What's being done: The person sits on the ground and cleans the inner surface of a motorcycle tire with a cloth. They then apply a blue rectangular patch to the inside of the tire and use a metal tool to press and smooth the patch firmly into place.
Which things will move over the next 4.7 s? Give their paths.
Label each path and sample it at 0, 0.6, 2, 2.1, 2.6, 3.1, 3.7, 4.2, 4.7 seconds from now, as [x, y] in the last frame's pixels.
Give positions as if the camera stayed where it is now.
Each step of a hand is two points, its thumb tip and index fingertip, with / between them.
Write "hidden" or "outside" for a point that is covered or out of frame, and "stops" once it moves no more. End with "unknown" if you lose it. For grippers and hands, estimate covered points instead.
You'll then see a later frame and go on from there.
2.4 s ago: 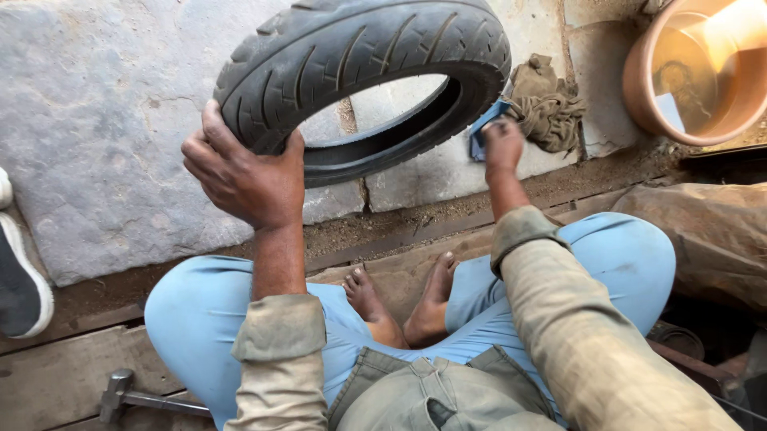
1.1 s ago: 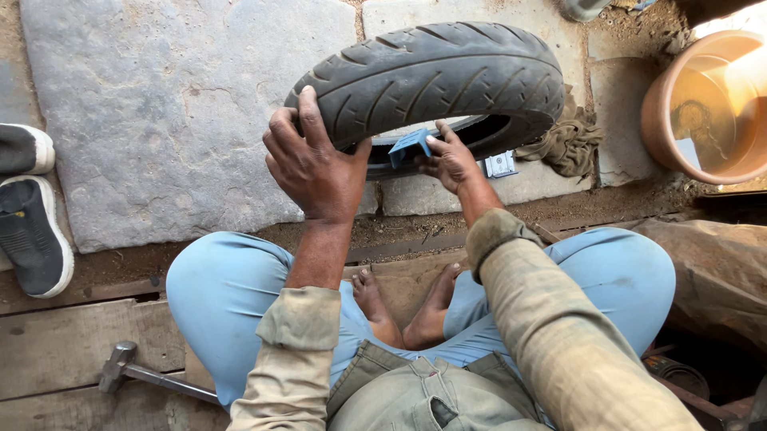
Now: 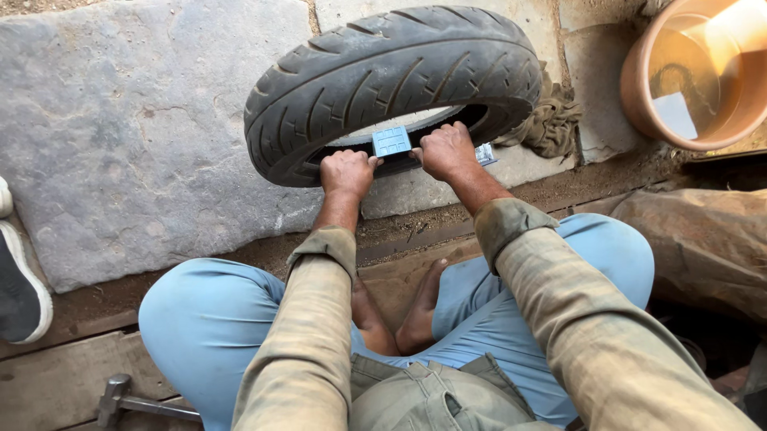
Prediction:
black motorcycle tire: [393, 96] [390, 101] [395, 95] [395, 95] [388, 87] [383, 102] [321, 106] [318, 92] [318, 98]
light blue ribbed plastic block: [391, 141] [391, 145] [391, 139] [391, 140] [389, 141] [386, 149] [368, 147] [367, 146] [361, 148]
left hand: [380, 160]/[360, 169] [376, 156]/[361, 166] [378, 159]/[360, 171] [379, 160]/[361, 170] [373, 184]/[378, 139] [358, 177]/[377, 152] [263, 159]/[243, 191] [261, 178]/[245, 178] [261, 175]/[242, 187]
right hand: [411, 155]/[431, 156] [411, 147]/[426, 151] [414, 148]/[430, 157] [414, 149]/[430, 157] [420, 166]/[400, 134] [424, 161]/[397, 147] [395, 157]/[383, 134] [399, 144]/[379, 129] [365, 163]/[368, 146]

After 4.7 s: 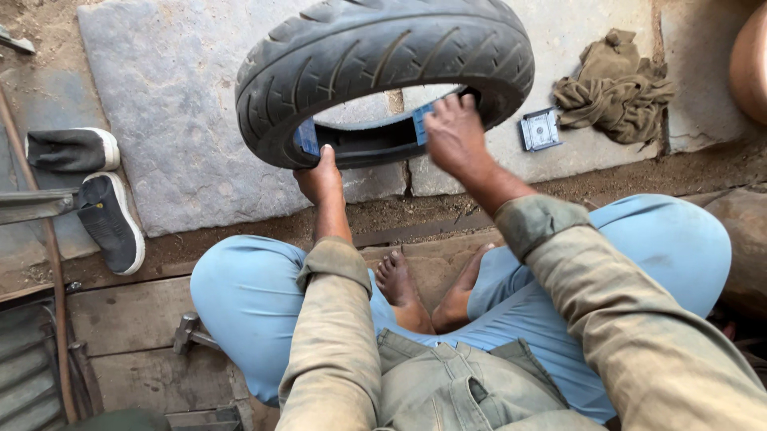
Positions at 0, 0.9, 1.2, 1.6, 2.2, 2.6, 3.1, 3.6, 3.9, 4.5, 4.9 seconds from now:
black motorcycle tire: [383, 72] [411, 75] [401, 81] [333, 50] [378, 62] [389, 47] [395, 56] [431, 66] [427, 66] [421, 71] [429, 67]
light blue ribbed plastic block: [423, 123] [453, 123] [454, 127] [425, 95] [446, 103] [442, 96] [443, 98] [464, 113] [463, 113] [462, 117] [469, 118]
dark blue plastic block: [307, 136] [327, 140] [329, 144] [308, 157] [320, 142] [322, 142] [329, 143] [355, 152] [351, 153] [347, 159] [352, 154]
wooden-handled metal loop scraper: hidden hidden hidden [631, 221] [605, 209] [626, 210] [583, 137] [666, 65] [640, 53] [586, 27] outside
left hand: [327, 148]/[310, 159] [334, 139]/[321, 154] [333, 142]/[319, 156] [326, 159]/[324, 165] [334, 147]/[330, 168] [341, 147]/[330, 167] [349, 143]/[329, 171] [376, 143]/[336, 160] [369, 147]/[326, 159] [366, 150]/[333, 169] [381, 160]/[342, 187]
right hand: [426, 138]/[430, 121] [308, 129]/[305, 120] [328, 138]/[334, 141] [487, 171]/[488, 168] [597, 206]/[621, 187] [588, 204]/[590, 201] [609, 109]/[633, 118] outside outside [559, 70]/[564, 81] [598, 51]/[601, 57]

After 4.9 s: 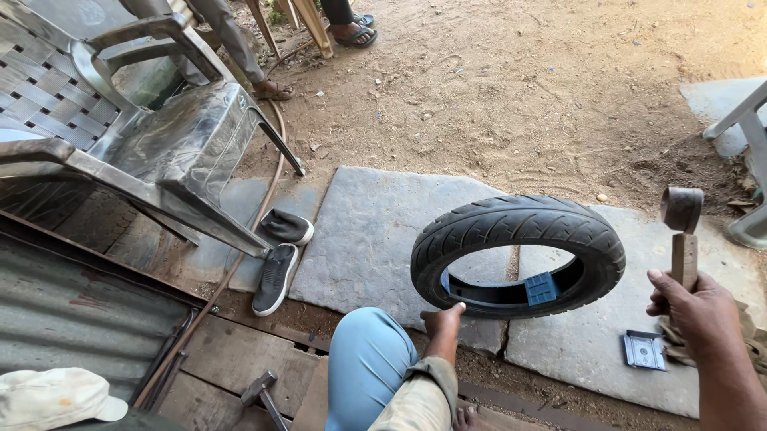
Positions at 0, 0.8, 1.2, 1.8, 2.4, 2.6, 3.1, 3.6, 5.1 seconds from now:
black motorcycle tire: [518, 239] [511, 240] [511, 240] [512, 221] [511, 219] [515, 221] [526, 219] [537, 234] [516, 241]
light blue ribbed plastic block: [541, 289] [533, 287] [533, 287] [529, 263] [523, 272] [530, 281] [535, 285] hidden [548, 295]
dark blue plastic block: [446, 279] [442, 280] [442, 280] [441, 259] [438, 263] [443, 261] [451, 259] [459, 260] [443, 268]
wooden-handled metal loop scraper: [683, 245] [670, 275] [553, 327] [526, 294] [545, 286] [553, 287] [555, 266] [523, 280] [485, 307]
left hand: [462, 305]/[422, 315] [518, 338]/[492, 333] [482, 345]/[455, 334] [451, 288]/[434, 305] [446, 282]/[427, 289] [451, 283]/[434, 286] [453, 288]/[438, 290] [456, 282]/[427, 287] [444, 300]/[437, 303]
right hand: [651, 277]/[657, 284] [640, 282]/[651, 288] [559, 349]/[567, 339] [526, 314]/[542, 305] [541, 266]/[535, 263] [550, 268]/[543, 270] [541, 277]/[542, 269] [524, 296]/[530, 289] [502, 311]/[501, 308]

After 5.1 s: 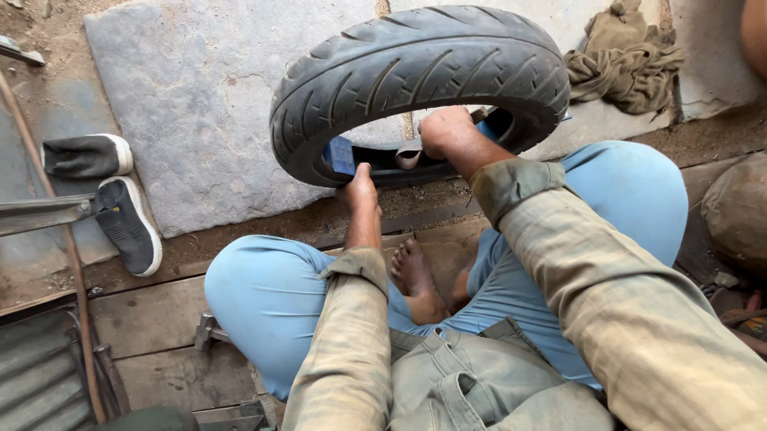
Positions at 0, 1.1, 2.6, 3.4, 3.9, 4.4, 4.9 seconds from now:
black motorcycle tire: [419, 91] [412, 77] [412, 76] [398, 96] [402, 103] [399, 105] [396, 95]
light blue ribbed plastic block: [485, 129] [431, 118] [441, 119] [433, 122] [439, 132] [444, 141] [428, 122]
dark blue plastic block: [340, 156] [331, 150] [329, 158] [314, 172] [318, 179] [313, 178] [309, 168]
wooden-handled metal loop scraper: [413, 153] [405, 144] [379, 147] [381, 148] [391, 151] [385, 150] [379, 149]
left hand: [366, 162]/[361, 166] [342, 145]/[325, 158] [344, 156]/[316, 179] [338, 157]/[322, 162] [338, 161]/[320, 167] [337, 160]/[323, 169] [332, 161]/[317, 170]
right hand: [433, 144]/[431, 138] [432, 150]/[429, 148] [403, 148]/[386, 144] [401, 151]/[382, 145] [403, 135]/[395, 126] [395, 145]/[389, 138] [399, 151]/[378, 150]

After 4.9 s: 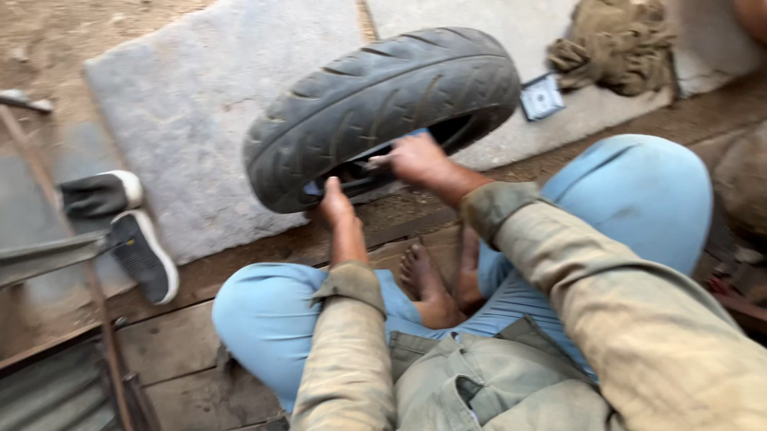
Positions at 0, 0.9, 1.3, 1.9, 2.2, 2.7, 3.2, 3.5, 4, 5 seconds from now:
black motorcycle tire: [382, 113] [392, 114] [397, 111] [395, 115] [393, 106] [395, 87] [408, 92] [390, 80] [386, 70] [404, 70]
light blue ribbed plastic block: [417, 134] hidden hidden [411, 153] [410, 146] [414, 144] [418, 153] [414, 135] [411, 135] [417, 131]
dark blue plastic block: [312, 188] [323, 190] [326, 186] [325, 191] [322, 183] [329, 175] [325, 171] [323, 169] [321, 165] hidden
wooden-handled metal loop scraper: [375, 163] [389, 160] [393, 158] [396, 160] [396, 160] [402, 156] [394, 160] [401, 157] stops
left hand: [332, 179]/[320, 189] [340, 179]/[324, 190] [342, 177]/[320, 199] [339, 173]/[318, 194] [340, 172]/[316, 194] [343, 172]/[322, 187] [348, 168]/[320, 184] [343, 171]/[322, 185] [343, 169]/[323, 184] [349, 164]/[321, 184]
right hand: [394, 163]/[375, 164] [419, 175]/[389, 160] [421, 174]/[392, 160] [419, 163]/[426, 150] [411, 160]/[412, 148] [419, 156]/[418, 141] [409, 160]/[411, 147] [413, 156]/[413, 143] stops

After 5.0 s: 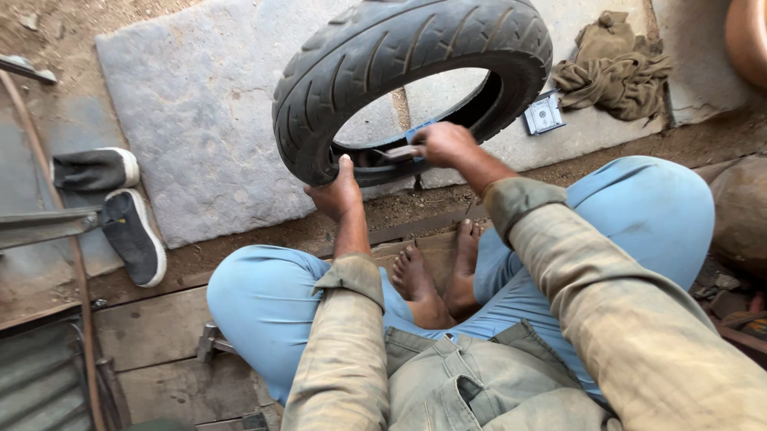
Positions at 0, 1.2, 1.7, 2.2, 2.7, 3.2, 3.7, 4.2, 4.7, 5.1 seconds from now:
light blue ribbed plastic block: [418, 132] [408, 138] [434, 128] [427, 127] [420, 138] [426, 134] [432, 129] [421, 138] [420, 143] [420, 144]
wooden-handled metal loop scraper: [398, 153] [390, 156] [378, 157] [395, 153] [401, 160] [392, 157] [387, 160] [401, 157] [410, 154] [410, 152]

